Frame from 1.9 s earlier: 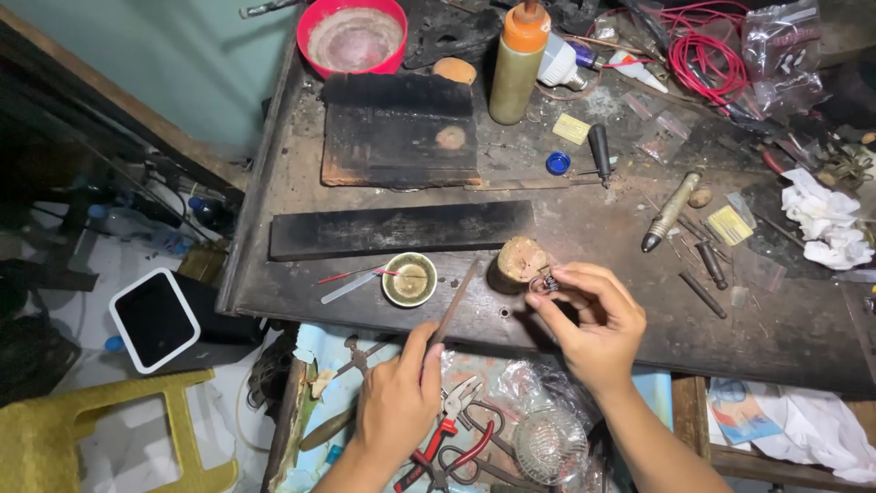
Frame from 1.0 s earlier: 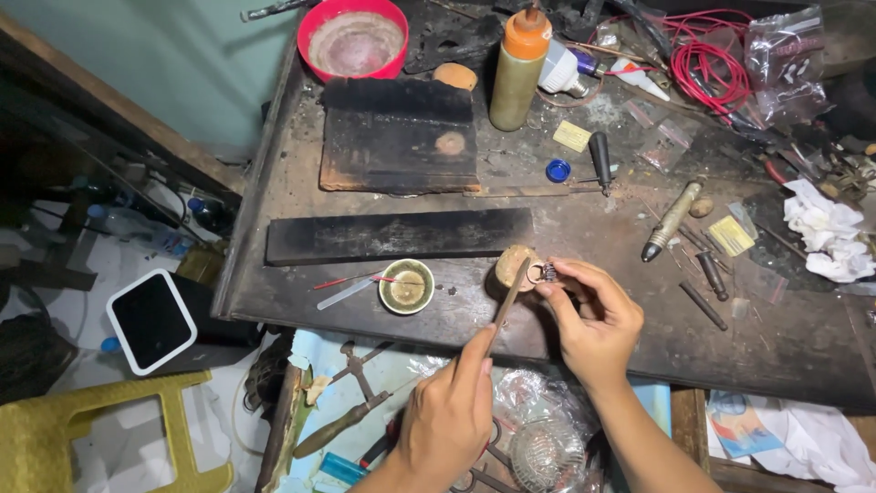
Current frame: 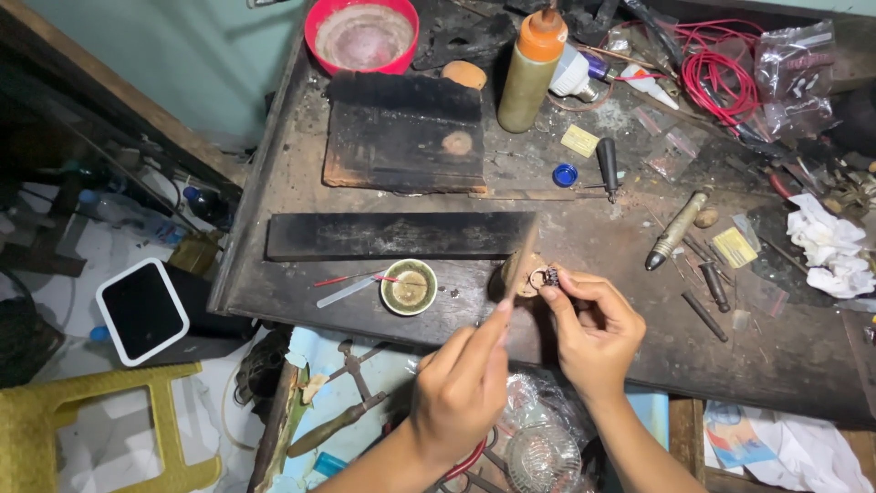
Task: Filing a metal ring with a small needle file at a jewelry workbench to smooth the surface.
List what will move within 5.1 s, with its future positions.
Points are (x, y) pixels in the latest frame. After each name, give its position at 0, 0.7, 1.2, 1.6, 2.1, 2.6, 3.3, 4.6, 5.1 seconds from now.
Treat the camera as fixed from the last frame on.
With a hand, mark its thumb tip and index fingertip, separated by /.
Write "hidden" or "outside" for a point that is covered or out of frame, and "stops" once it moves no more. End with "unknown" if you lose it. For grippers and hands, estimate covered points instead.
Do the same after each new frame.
large flat metal file: (517, 270) (526, 300) (540, 265) (540, 259) (548, 242) (544, 253) (542, 254) (549, 239) (548, 247)
left hand: (498, 333)/(504, 304) (507, 370)/(516, 337) (514, 330)/(528, 304) (518, 328)/(528, 298) (523, 311)/(531, 281) (524, 324)/(529, 294) (523, 319)/(529, 293) (523, 306)/(534, 279) (523, 315)/(535, 289)

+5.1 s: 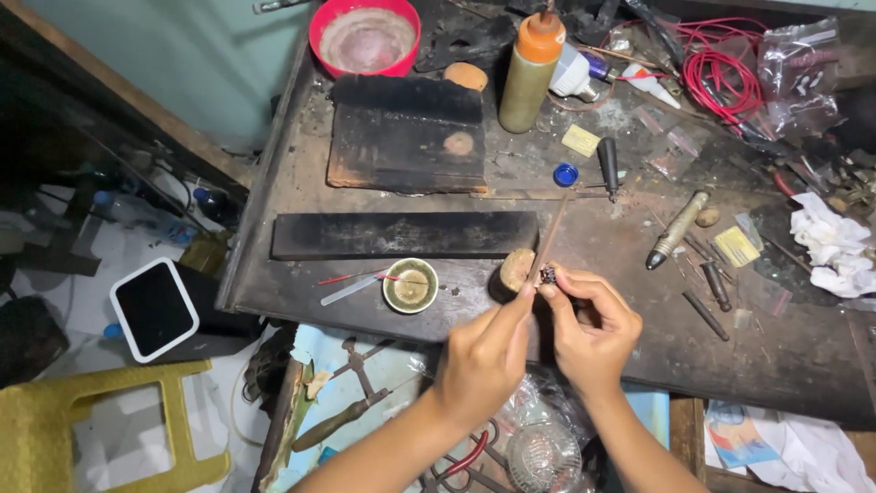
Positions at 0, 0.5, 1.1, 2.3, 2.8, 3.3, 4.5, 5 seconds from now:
large flat metal file: (545, 246) (531, 283) (549, 239) (538, 256) (535, 244) (532, 278) (523, 291) (528, 277)
left hand: (521, 313)/(532, 287) (511, 352)/(520, 324) (522, 302)/(533, 278) (522, 319)/(526, 293) (519, 311)/(525, 283) (516, 344)/(520, 315) (516, 356)/(520, 333) (522, 344)/(522, 315)

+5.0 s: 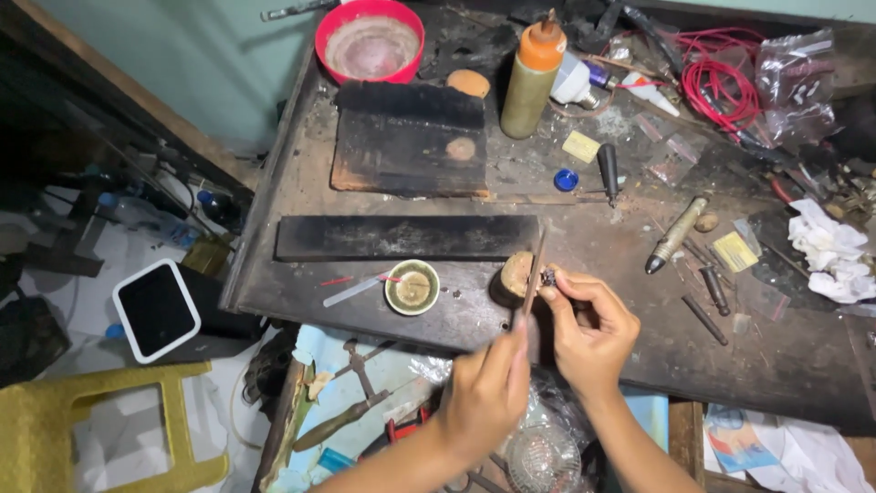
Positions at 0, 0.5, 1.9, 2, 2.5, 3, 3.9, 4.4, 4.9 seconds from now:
metal ring with ornate setting: (546, 277) (547, 277) (572, 302) (564, 308) (552, 317) (556, 326) (548, 311) (546, 307) (512, 259)
large flat metal file: (532, 278) (539, 250) (471, 461) stops
red-handled needle file: hidden hidden (434, 394) (434, 395) (442, 386) (415, 351) (431, 344) (438, 350) (417, 341)
left hand: (526, 344)/(526, 315) (527, 318)/(532, 292) (408, 424)/(415, 414) (401, 411)/(415, 403) (390, 404)/(414, 409) (431, 357)/(439, 358) (428, 358)/(440, 344) (435, 355)/(429, 360) (425, 345)/(435, 328)
right hand: (548, 285)/(553, 284) (551, 284)/(556, 282) (560, 316)/(583, 293) (551, 322)/(571, 298) (539, 339)/(559, 308) (553, 347)/(563, 310) (542, 329)/(554, 299) (538, 329)/(551, 298) (511, 272)/(507, 243)

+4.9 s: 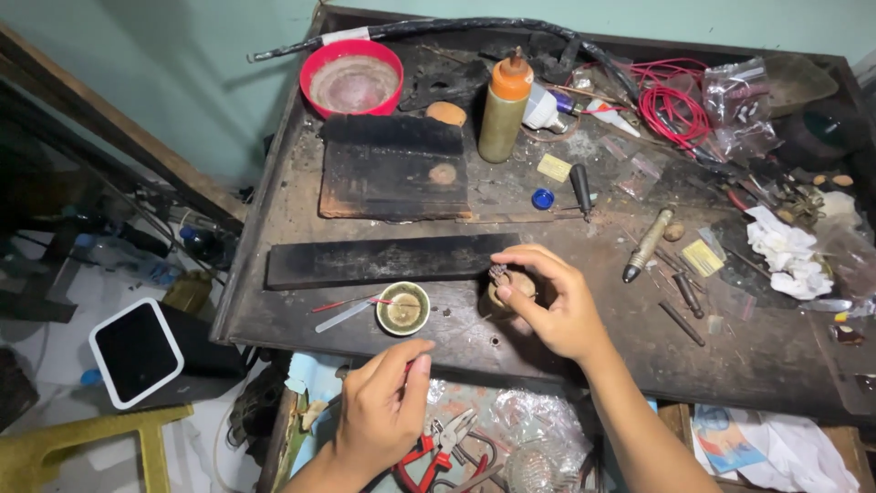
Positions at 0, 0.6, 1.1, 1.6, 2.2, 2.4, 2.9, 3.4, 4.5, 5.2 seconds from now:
red-handled needle file: (415, 360) (468, 311) (469, 308) (473, 307) (478, 309) (483, 296) (476, 307) (480, 295) (484, 288) (482, 308)
left hand: (422, 363)/(431, 346) (442, 347)/(454, 326) (439, 343)/(460, 319) (446, 345)/(463, 317) (452, 348)/(469, 319) (453, 337)/(470, 303) (454, 349)/(465, 323) (461, 329)/(472, 308) (470, 324)/(479, 301) (463, 356)/(474, 332)

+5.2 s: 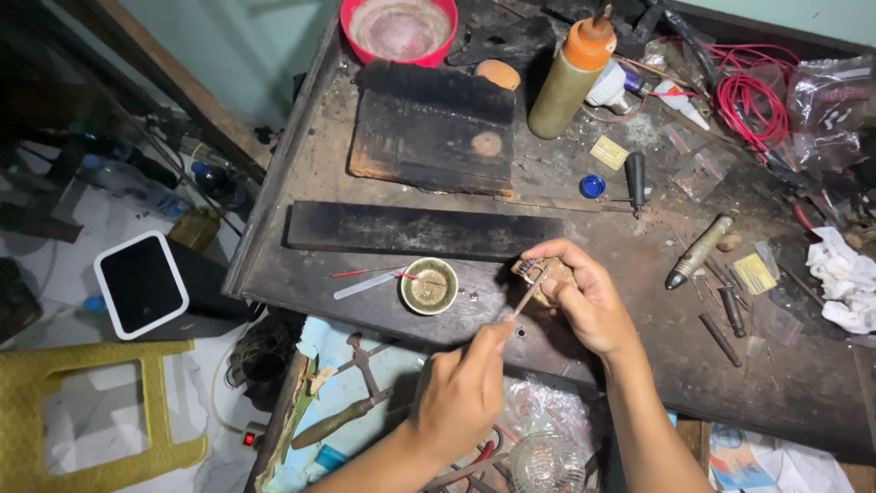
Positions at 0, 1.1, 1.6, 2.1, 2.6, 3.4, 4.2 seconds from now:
red-handled needle file: (524, 300) (526, 295) (534, 276) (527, 286) (525, 296) (539, 275) (532, 291)
left hand: (497, 349)/(511, 324) (502, 340)/(516, 318) (511, 313)/(523, 292) (502, 326)/(517, 307) (502, 342)/(514, 324) (522, 321)/(530, 300) (513, 341)/(522, 315)

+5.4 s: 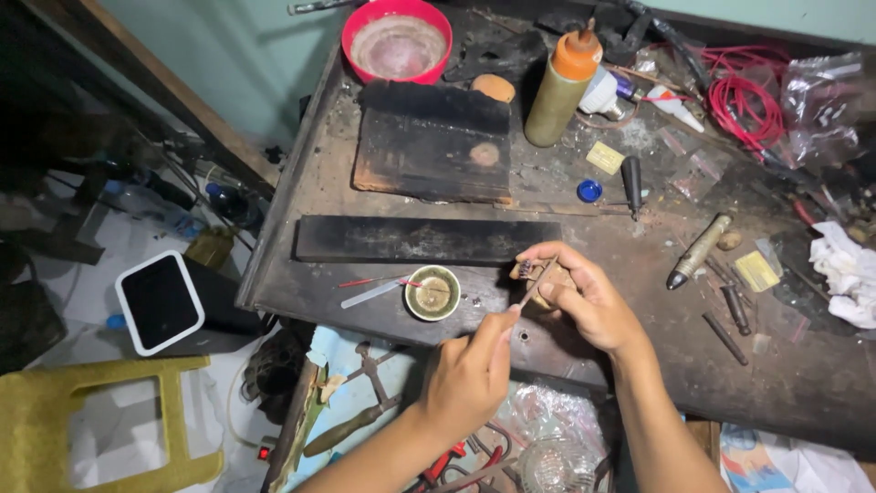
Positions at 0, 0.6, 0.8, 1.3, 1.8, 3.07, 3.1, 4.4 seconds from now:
red-handled needle file: (530, 292) (514, 301) (519, 289) (516, 300) (528, 280) stops
left hand: (507, 338)/(518, 316) (490, 348)/(501, 325) (499, 329)/(510, 305) (486, 345)/(504, 327) (501, 320)/(517, 300) (485, 319)/(506, 300) stops

